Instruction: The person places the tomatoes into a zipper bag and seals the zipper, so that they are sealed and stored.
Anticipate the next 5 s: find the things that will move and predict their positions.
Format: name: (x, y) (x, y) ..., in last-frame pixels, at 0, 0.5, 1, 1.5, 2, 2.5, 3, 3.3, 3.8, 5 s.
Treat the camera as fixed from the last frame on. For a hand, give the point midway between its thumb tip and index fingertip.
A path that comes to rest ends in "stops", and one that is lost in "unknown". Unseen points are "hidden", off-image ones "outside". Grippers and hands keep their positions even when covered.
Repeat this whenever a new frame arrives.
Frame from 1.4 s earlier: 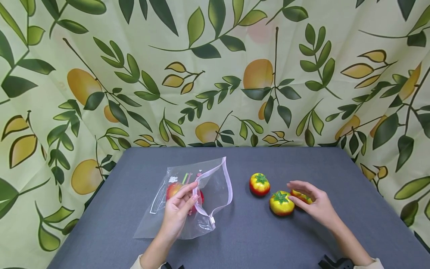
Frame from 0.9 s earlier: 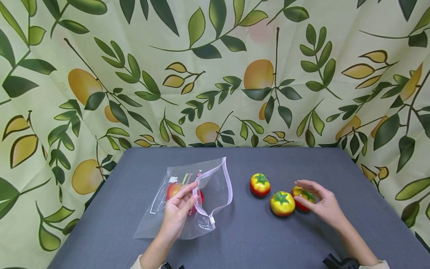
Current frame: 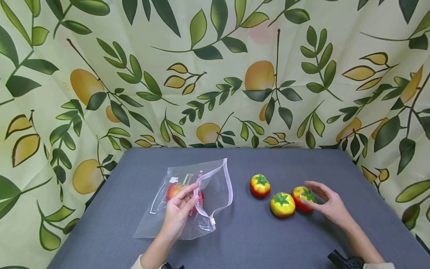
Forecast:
red and yellow tomato: (303, 199) (303, 199) (303, 198) (304, 198) (305, 197) (306, 194) (304, 191) (302, 189) (297, 188) (285, 190)
right hand: (309, 194) (308, 196) (307, 198) (307, 197) (310, 196) (310, 194) (309, 190) (307, 189) (302, 187) (289, 191)

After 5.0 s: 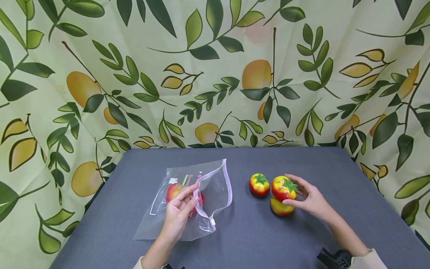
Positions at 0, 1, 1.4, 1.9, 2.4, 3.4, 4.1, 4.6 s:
red and yellow tomato: (284, 189) (271, 192) (267, 193) (263, 196) (257, 198) (245, 202) (239, 203) (235, 200)
right hand: (288, 190) (275, 192) (270, 194) (266, 196) (260, 198) (248, 202) (241, 203) (238, 200)

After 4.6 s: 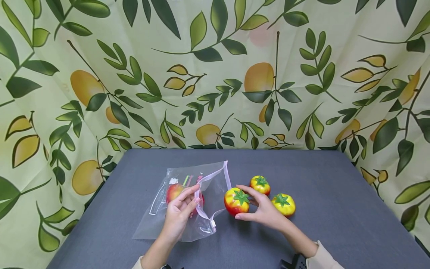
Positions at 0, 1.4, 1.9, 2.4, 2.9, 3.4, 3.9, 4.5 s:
red and yellow tomato: (236, 202) (229, 193) (212, 206) stops
right hand: (238, 202) (233, 194) (235, 197) (239, 203) (244, 211) (250, 213) (254, 210) (263, 206)

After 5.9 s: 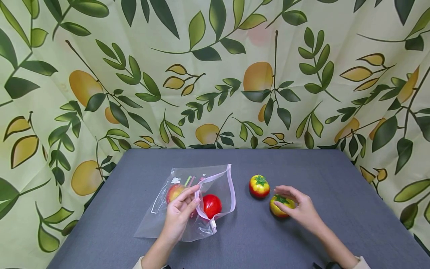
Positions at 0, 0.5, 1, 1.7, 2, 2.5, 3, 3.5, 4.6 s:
right hand: (278, 198) (283, 199) (286, 201) (288, 203) (287, 204) (286, 206) (286, 206) (286, 205) (284, 201)

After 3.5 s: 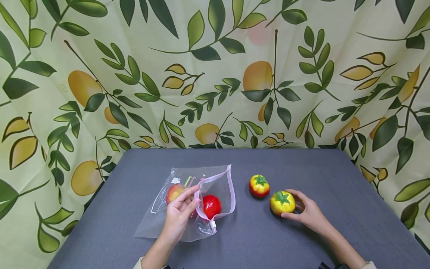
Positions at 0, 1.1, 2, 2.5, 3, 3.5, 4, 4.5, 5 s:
mostly yellow tomato: (282, 204) (280, 199) (276, 198) (272, 197) (266, 197) (259, 197) (252, 197) (248, 196) (242, 199)
right hand: (286, 205) (284, 201) (280, 199) (276, 199) (270, 198) (263, 198) (256, 199) (251, 197) (245, 201)

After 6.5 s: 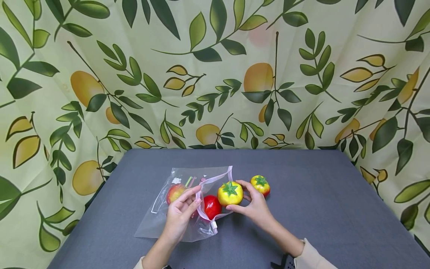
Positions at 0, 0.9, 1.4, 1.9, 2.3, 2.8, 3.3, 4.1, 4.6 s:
mostly yellow tomato: (230, 194) (224, 190) (214, 191) (206, 188) (205, 189) hidden hidden hidden hidden
right hand: (233, 195) (229, 193) (224, 200) (216, 208) (227, 208) (240, 206) (249, 204) (264, 196) (269, 192)

